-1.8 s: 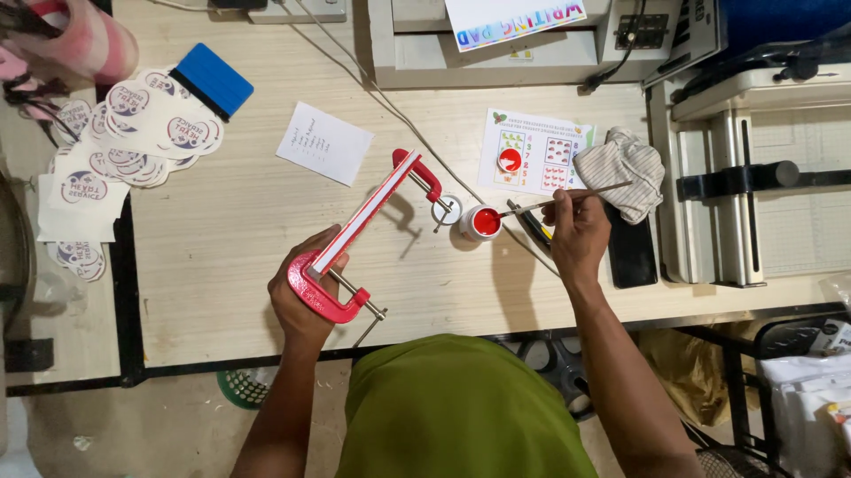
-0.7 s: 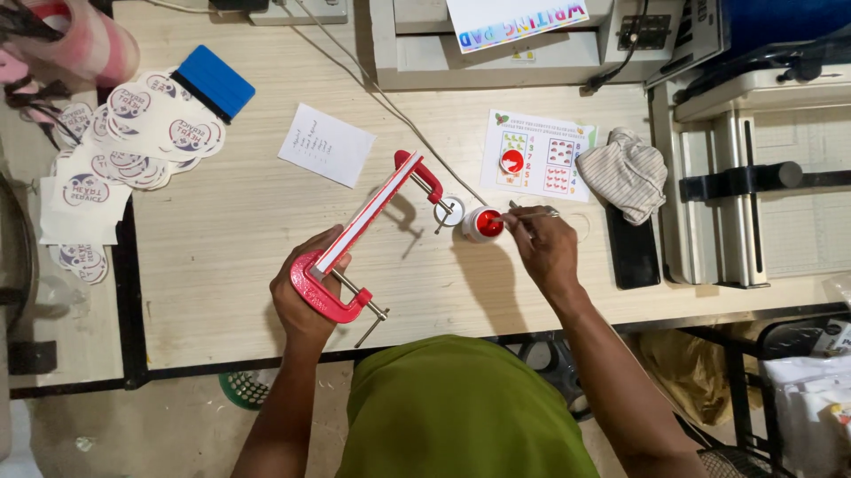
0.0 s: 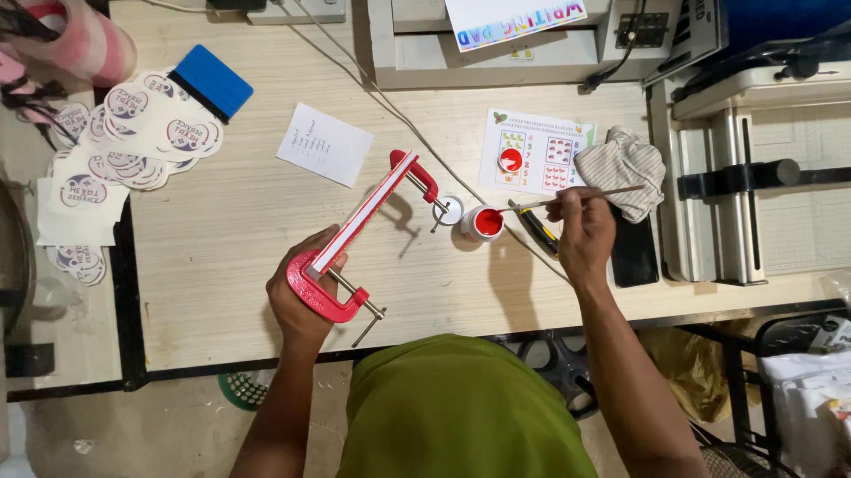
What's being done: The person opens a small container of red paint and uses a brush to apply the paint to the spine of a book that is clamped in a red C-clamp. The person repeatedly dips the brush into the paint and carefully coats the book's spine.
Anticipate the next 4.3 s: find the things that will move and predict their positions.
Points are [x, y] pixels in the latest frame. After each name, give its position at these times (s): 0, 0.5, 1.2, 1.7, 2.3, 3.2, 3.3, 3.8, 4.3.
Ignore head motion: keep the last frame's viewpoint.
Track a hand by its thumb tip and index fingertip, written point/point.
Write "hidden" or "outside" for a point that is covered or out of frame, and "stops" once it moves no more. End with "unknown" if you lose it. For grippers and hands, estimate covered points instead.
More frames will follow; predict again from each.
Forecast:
book held in red C-clamps: [362, 215] [363, 214] [368, 214] [368, 215] [368, 215] [391, 217] stops
wooden paintbrush: [569, 199] [568, 202] [545, 202] [566, 197] [569, 198] [546, 196] [513, 208] [486, 211] [494, 203]
left hand: [339, 257]/[332, 237] [339, 259]/[336, 241] [338, 258]/[342, 240] [342, 257]/[340, 237] [345, 255]/[340, 238] [354, 279]/[354, 237] [356, 280]/[355, 238] [356, 284]/[358, 239] [364, 280]/[360, 236]
right hand: [569, 194]/[562, 198] [571, 195]/[560, 200] [532, 200]/[537, 202] [565, 188]/[558, 194] [566, 191]/[559, 199] [533, 199]/[528, 192] [525, 204]/[514, 200] [488, 213]/[476, 211] [489, 204]/[484, 207]

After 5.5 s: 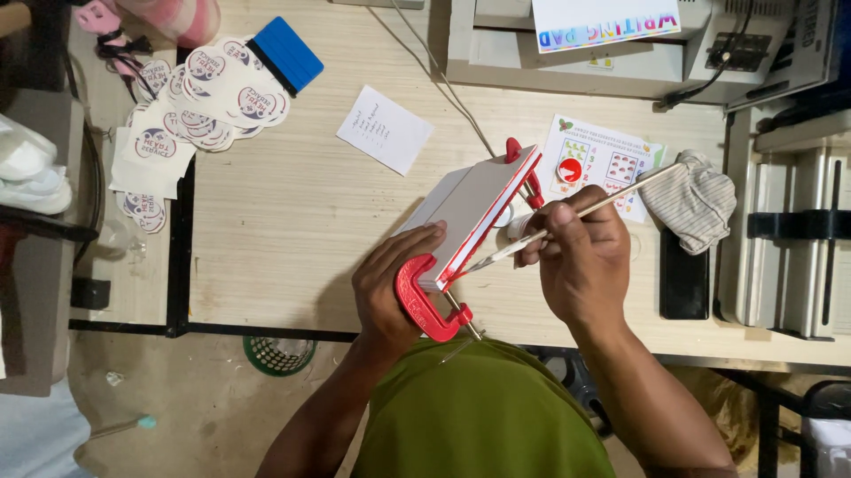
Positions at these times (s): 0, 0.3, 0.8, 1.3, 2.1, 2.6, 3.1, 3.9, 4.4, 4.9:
wooden paintbrush: [565, 220] [556, 220] [563, 215] [560, 222] [566, 221] [565, 218] [567, 224] [572, 234] [576, 227] [658, 214]
right hand: [566, 210]/[567, 217] [555, 207]/[557, 218] [559, 204]/[561, 219] [556, 211]/[559, 221] [562, 209]/[565, 220] [561, 209]/[561, 220] [576, 219]/[567, 225] [572, 228]/[566, 231] [573, 224]/[567, 231] [641, 209]/[639, 212]

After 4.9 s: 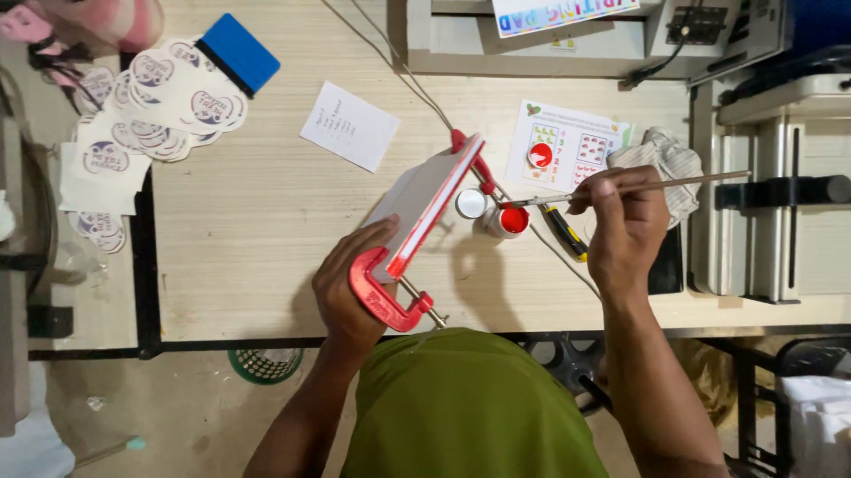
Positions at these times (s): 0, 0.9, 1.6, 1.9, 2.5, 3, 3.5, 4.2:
book held in red C-clamps: [427, 207] [412, 204] [411, 200] [411, 201] [410, 200] [411, 201] [434, 206] [435, 205]
wooden paintbrush: [622, 189] [565, 216] [583, 216] [587, 218] [612, 213] [572, 214] [548, 196] [528, 199]
left hand: [393, 258]/[389, 227] [374, 263]/[375, 222] [373, 261]/[374, 220] [372, 261]/[374, 218] [371, 260]/[372, 218] [370, 262]/[373, 219] [401, 263]/[394, 227] [400, 268]/[397, 226]
right hand: [605, 184]/[604, 188] [543, 213]/[552, 213] [587, 207]/[580, 219] [587, 208]/[582, 218] [610, 205]/[604, 213] [585, 203]/[573, 219] [556, 182]/[549, 194] [523, 189]/[520, 197]

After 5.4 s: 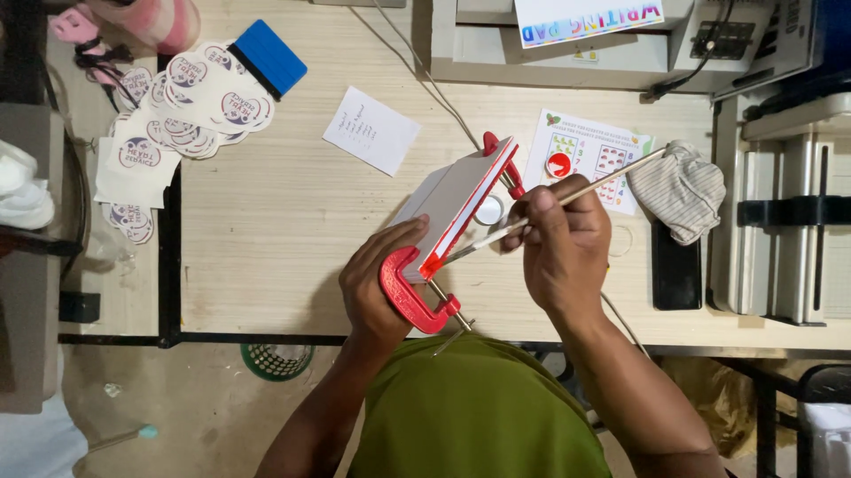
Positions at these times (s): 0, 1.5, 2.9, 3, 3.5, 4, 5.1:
wooden paintbrush: [551, 207] [556, 198] [567, 195] [562, 199] [555, 198] [573, 188] [588, 230]
right hand: [542, 195]/[540, 205] [553, 185]/[551, 196] [578, 187]/[564, 193] [569, 192]/[553, 198] [558, 191]/[545, 197] [571, 183]/[560, 191] [570, 232]/[554, 225]

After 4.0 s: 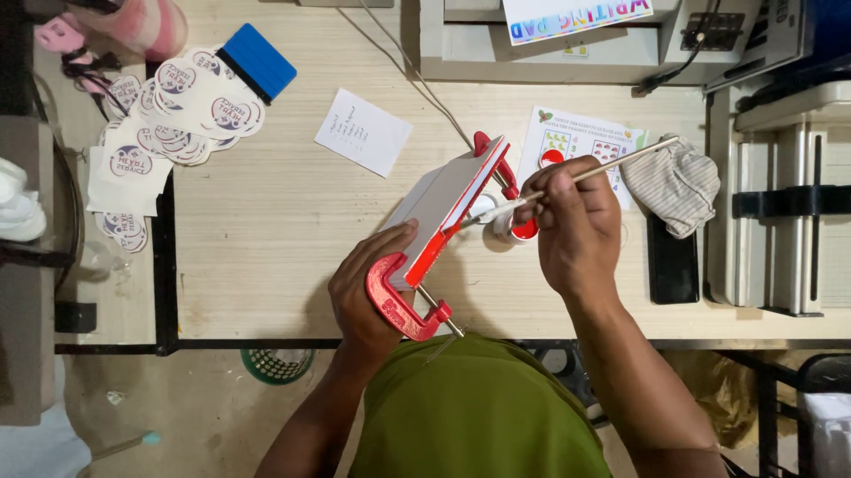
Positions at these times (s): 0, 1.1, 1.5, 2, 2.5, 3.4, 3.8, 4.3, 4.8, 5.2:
wooden paintbrush: [561, 185] [576, 226] [584, 212] [559, 207] [578, 189] [585, 233] [573, 214] [550, 215] [544, 217] [555, 211]
right hand: [559, 180]/[548, 187] [557, 229]/[542, 222] [561, 224]/[547, 218] [550, 209]/[539, 207] [562, 192]/[551, 195] [563, 236]/[548, 226] [551, 216]/[539, 216] [545, 219]/[527, 222] stops

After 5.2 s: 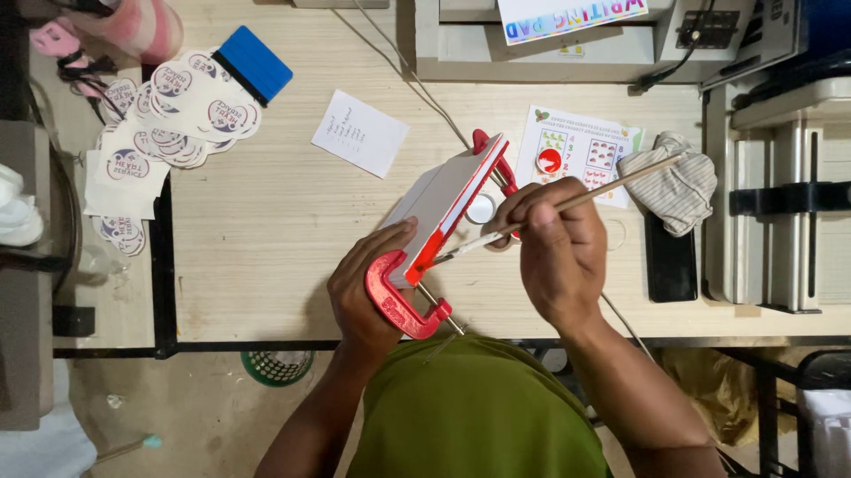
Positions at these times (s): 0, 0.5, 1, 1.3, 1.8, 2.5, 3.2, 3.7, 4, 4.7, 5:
book held in red C-clamps: [444, 208] [445, 208] [445, 211] [444, 212] [440, 212] [445, 213] [425, 213] stops
wooden paintbrush: [553, 210] [550, 216] [556, 200] [555, 195] [573, 177] [555, 175] [574, 220] [569, 217] [601, 211] [575, 221] [577, 221]
left hand: [414, 268]/[408, 230] [410, 264]/[406, 229] [415, 269]/[409, 229] [412, 270]/[407, 232] [408, 269]/[403, 233] [411, 274]/[407, 236] [390, 266]/[389, 232] [388, 265]/[387, 229] [385, 268]/[387, 229] stops
right hand: [545, 213]/[530, 217] [545, 218]/[531, 220] [546, 201]/[531, 206] [548, 191]/[537, 197] [573, 167]/[564, 176] [547, 162]/[545, 177] [555, 214]/[565, 217] [547, 214]/[557, 216] [596, 204]/[587, 212] [583, 205]/[573, 225] [584, 211]/[571, 220]

